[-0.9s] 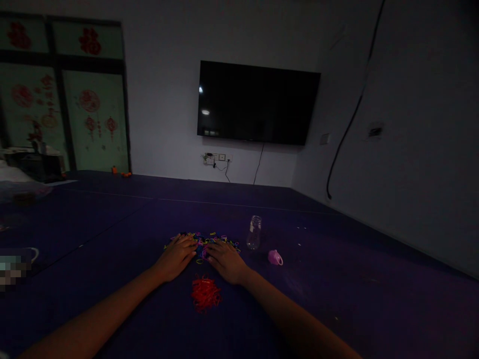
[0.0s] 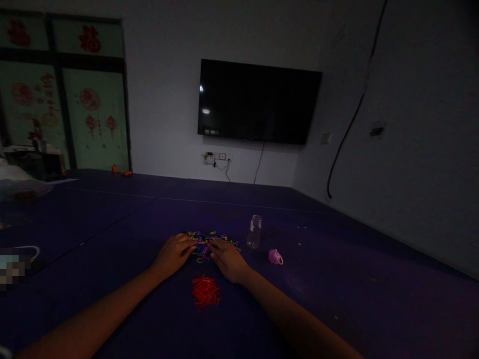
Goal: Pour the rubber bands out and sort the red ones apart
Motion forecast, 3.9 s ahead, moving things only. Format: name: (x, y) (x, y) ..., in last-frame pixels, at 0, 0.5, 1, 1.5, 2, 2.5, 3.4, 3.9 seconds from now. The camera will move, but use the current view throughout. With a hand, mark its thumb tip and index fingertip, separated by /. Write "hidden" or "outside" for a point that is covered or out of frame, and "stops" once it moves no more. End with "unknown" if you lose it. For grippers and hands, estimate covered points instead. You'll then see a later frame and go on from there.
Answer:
right hand: (212, 255)/(206, 249) (212, 254)/(207, 252) (211, 253)/(207, 252) (211, 253)/(206, 255) (206, 261)/(202, 253) (204, 267)/(199, 255) (205, 266)/(198, 255) (209, 259)/(202, 251)

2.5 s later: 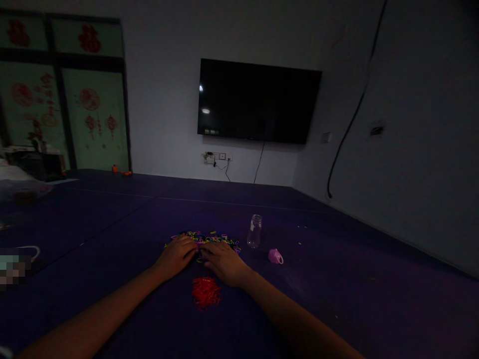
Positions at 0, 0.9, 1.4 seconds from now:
right hand: (204, 267)/(199, 255) (205, 266)/(198, 255) (209, 258)/(202, 250)

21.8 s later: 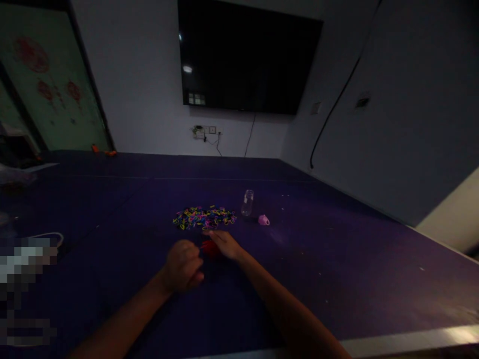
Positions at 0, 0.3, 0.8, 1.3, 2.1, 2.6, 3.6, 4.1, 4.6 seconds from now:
pile of red rubber bands: (210, 248) (209, 251) (211, 274) (206, 280) (204, 281) (210, 281) stops
left hand: (194, 248)/(193, 247) (185, 221)/(192, 228) (190, 221)/(194, 230) (189, 218)/(193, 229) (175, 215)/(174, 229) (196, 223)/(195, 229) (205, 232)/(205, 238) (203, 230)/(206, 229) (193, 224)/(193, 228)
right hand: (210, 232)/(201, 236) (207, 242)/(200, 249) (208, 251)/(199, 265) (200, 262)/(189, 278) (202, 267)/(189, 278) (229, 216)/(226, 225) (223, 224)/(222, 229) (226, 222)/(221, 224) (226, 221)/(221, 222)

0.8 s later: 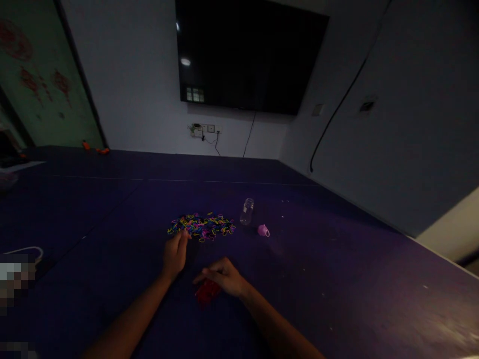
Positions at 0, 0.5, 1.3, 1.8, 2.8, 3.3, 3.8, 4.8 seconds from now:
pile of red rubber bands: (207, 291) (201, 299) (200, 300) (206, 298) stops
left hand: (184, 233)/(190, 241) (184, 230)/(188, 241) (169, 225)/(167, 240) (191, 233)/(191, 238) (202, 242)/(201, 248) (199, 240)/(202, 238) (189, 233)/(189, 237) (197, 238)/(200, 239)
right hand: (204, 269)/(195, 281) (195, 283)/(183, 298) (197, 290)/(183, 298) (227, 225)/(223, 234) (220, 232)/(219, 237) (223, 230)/(218, 232) (223, 229)/(218, 230) (205, 242)/(198, 240)

